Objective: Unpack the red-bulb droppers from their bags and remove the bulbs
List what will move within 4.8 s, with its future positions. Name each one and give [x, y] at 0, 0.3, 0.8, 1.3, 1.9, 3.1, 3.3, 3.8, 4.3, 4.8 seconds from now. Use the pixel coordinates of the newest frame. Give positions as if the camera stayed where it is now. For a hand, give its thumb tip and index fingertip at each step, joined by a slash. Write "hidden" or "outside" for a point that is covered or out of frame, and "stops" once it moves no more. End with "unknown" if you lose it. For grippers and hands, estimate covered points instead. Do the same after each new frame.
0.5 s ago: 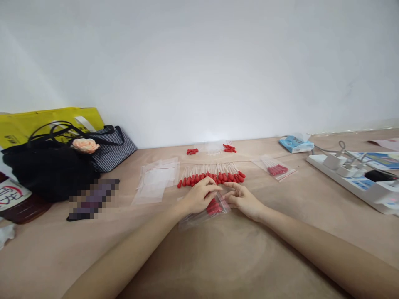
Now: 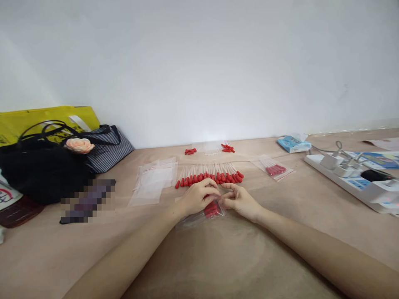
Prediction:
clear zip bag: [202, 213] [202, 213] [201, 212] [204, 213] [205, 216] [212, 207] stops
bunch of red-bulb droppers: [209, 211] [208, 210] [208, 209] [210, 208] [211, 213] [217, 205] [217, 204] [216, 204] [217, 206] [218, 208]
left hand: [216, 196]/[221, 199] [215, 197]/[219, 200] [214, 194]/[216, 198] [217, 194]/[218, 199] [217, 198]/[215, 207] [210, 217]/[214, 196] [210, 218]/[213, 195] [210, 219]/[213, 196] [210, 218]/[214, 198] [210, 217]/[215, 201]
right hand: [219, 203]/[221, 187] [220, 205]/[221, 188] [224, 207]/[220, 201] [223, 200]/[220, 201] [223, 201]/[227, 208] [224, 200]/[222, 198] [225, 200]/[222, 202] stops

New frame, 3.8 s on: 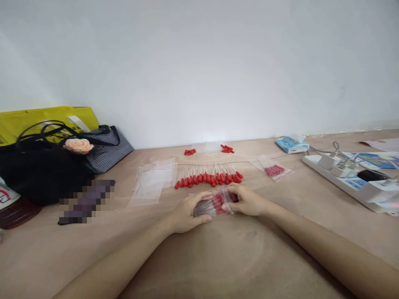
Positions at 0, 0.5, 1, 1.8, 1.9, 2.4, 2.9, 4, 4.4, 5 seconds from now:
red-bulb dropper: hidden hidden [221, 200] [251, 163] [249, 165] [242, 172] stops
bunch of red-bulb droppers: [216, 204] [217, 206] [218, 208] [218, 207] [218, 207] [218, 208] [218, 208] [218, 205] [218, 203] [228, 201]
right hand: [223, 208]/[223, 201] [222, 208]/[224, 204] [224, 206]/[224, 203] [254, 167]/[255, 167] [251, 168]/[253, 169] [244, 173]/[247, 176] [244, 174]/[249, 180] [227, 214]/[229, 206] [223, 214]/[222, 206] [232, 213]/[228, 206]

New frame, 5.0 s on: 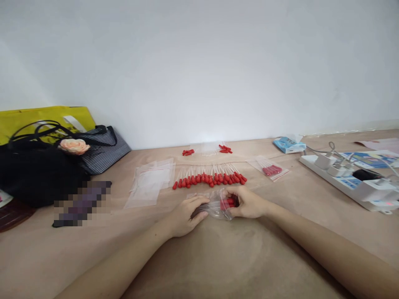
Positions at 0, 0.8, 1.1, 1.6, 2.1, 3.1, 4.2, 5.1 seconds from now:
clear zip bag: [211, 206] [210, 204] [209, 204] [210, 203] [209, 205] [144, 182] [137, 190] [137, 190]
clear zip bag: [269, 168] [269, 168] [269, 168] [269, 168] [269, 168] [269, 168] [270, 162] [214, 215]
bunch of red-bulb droppers: [226, 202] [255, 164] [250, 167] [242, 173] stops
bunch of red-bulb droppers: [274, 169] [274, 169] [274, 169] [274, 169] [274, 169] [274, 169] [275, 164] [216, 208]
bunch of red-bulb droppers: [268, 172] [268, 172] [268, 172] [268, 172] [268, 172] [268, 172] [269, 167] [217, 222]
left hand: [207, 213]/[212, 203] [211, 234]/[219, 212] [211, 235]/[219, 212] [215, 232]/[220, 211] [197, 203]/[194, 199] [137, 188]/[134, 182] [158, 201]/[162, 191] [211, 218]/[219, 209]
right hand: [230, 213]/[226, 206] [255, 166]/[256, 163] [249, 170]/[249, 165] [239, 177]/[242, 168] [244, 175]/[242, 172] [244, 173]/[243, 176] [275, 160]/[280, 164] [228, 204]/[226, 190]

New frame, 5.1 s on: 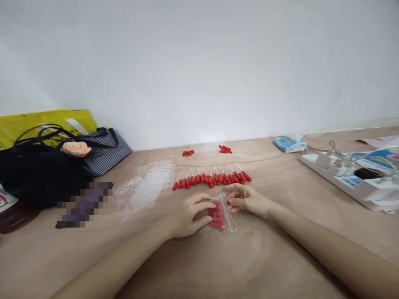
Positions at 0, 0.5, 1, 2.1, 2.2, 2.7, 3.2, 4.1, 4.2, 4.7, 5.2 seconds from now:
clear zip bag: [213, 216] [212, 218] [210, 217] [204, 223] [205, 222] [202, 227] [210, 211] [206, 210] [206, 210] [209, 209] [209, 209]
bunch of red-bulb droppers: [214, 209] [217, 216] [215, 216] [211, 211] [212, 211] [210, 215] [212, 204] [212, 203] [212, 203] [223, 199] [247, 165]
bunch of red-bulb droppers: [215, 223] [215, 225] [213, 223] [211, 220] [212, 220] [210, 223] [213, 214] [211, 209] [210, 208] [211, 201] [213, 201]
left hand: [211, 219]/[218, 210] [223, 205]/[232, 205] [221, 204]/[225, 207] [219, 201]/[219, 204] [219, 201]/[218, 205] [220, 205]/[217, 209] [206, 215]/[208, 191] [204, 209]/[211, 199] stops
right hand: [227, 205]/[226, 190] [232, 214]/[225, 195] [226, 210]/[224, 194] [224, 207]/[224, 208] [224, 208]/[225, 210] [222, 211]/[226, 216] [231, 206]/[224, 209] [223, 212]/[218, 202] [222, 212]/[214, 200] [230, 206]/[221, 199] [253, 166]/[253, 163]

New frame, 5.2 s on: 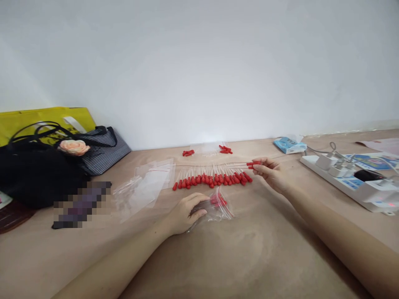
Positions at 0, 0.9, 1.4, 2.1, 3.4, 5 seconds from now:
bunch of red-bulb droppers: [247, 165] [237, 174] [241, 175] [241, 175] hidden hidden
bunch of red-bulb droppers: [214, 201] [215, 202] [215, 204] [218, 208] [234, 169] hidden
left hand: [205, 211]/[211, 202] [205, 212]/[211, 202] [207, 219]/[213, 202] [206, 218]/[213, 202] [208, 202]/[212, 195] [184, 175]/[177, 174]
right hand: [254, 166]/[253, 163] [232, 179]/[228, 177] [223, 211]/[218, 199] [225, 220]/[219, 206] [236, 172]/[240, 170] [236, 198]/[230, 197]

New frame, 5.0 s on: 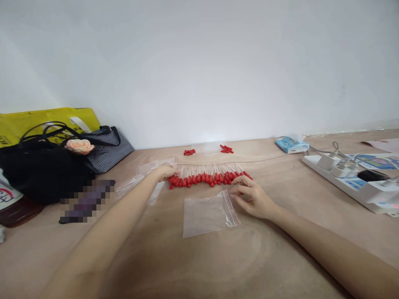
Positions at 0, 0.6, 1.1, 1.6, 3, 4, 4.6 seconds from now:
clear zip bag: [210, 213] [210, 213] [210, 213] [210, 213] [151, 176] [140, 187] [140, 187]
red-bulb dropper: hidden hidden hidden hidden hidden [204, 176] [206, 190]
left hand: [185, 174]/[178, 173] [185, 175]/[180, 170] [203, 189]/[191, 170] [203, 182]/[192, 169] [136, 175]/[136, 174] [204, 178]/[208, 175] [197, 195]/[201, 200]
right hand: [236, 197]/[229, 196] [239, 186]/[241, 170] [222, 185]/[227, 164] [220, 182]/[227, 165] [214, 197]/[216, 197] [217, 206]/[210, 198] [214, 195]/[208, 184]

